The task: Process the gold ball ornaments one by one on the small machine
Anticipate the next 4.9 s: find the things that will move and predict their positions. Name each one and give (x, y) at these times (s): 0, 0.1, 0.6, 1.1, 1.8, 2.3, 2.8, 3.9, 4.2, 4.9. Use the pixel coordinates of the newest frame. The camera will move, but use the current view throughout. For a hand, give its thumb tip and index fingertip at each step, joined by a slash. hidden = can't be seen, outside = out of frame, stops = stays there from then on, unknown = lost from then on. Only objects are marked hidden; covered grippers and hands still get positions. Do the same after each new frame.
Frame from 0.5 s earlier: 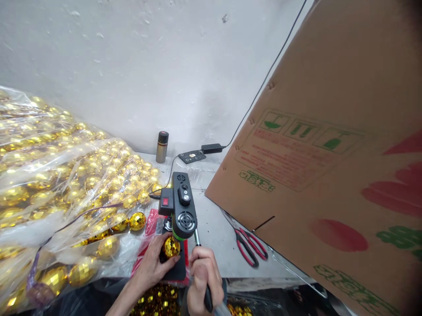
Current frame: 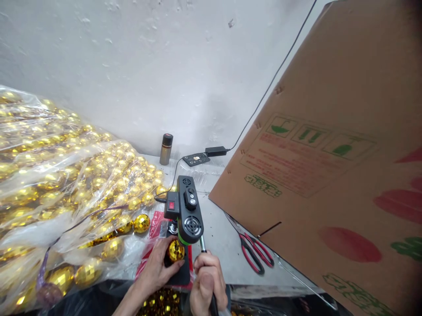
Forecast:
gold faceted ball ornament: (142, 224) (142, 224) (142, 224) (142, 224) (148, 222) (159, 245) (172, 252) (176, 252) stops
black-handled drill press lever: (209, 281) (209, 281) (207, 277) (221, 268) (214, 277) (219, 273) (218, 275) (210, 281) stops
left hand: (177, 259)/(175, 239) (177, 259)/(175, 239) (178, 258)/(176, 238) (175, 271)/(174, 245) (149, 225)/(149, 213) (159, 241)/(153, 234) (170, 259)/(167, 241) (173, 260)/(173, 241) stops
right hand: (206, 270)/(191, 281) (205, 270)/(191, 281) (203, 271)/(190, 282) (211, 250)/(198, 267) (207, 259)/(195, 276) (211, 248)/(199, 269) (210, 254)/(197, 269) (205, 269)/(190, 283) stops

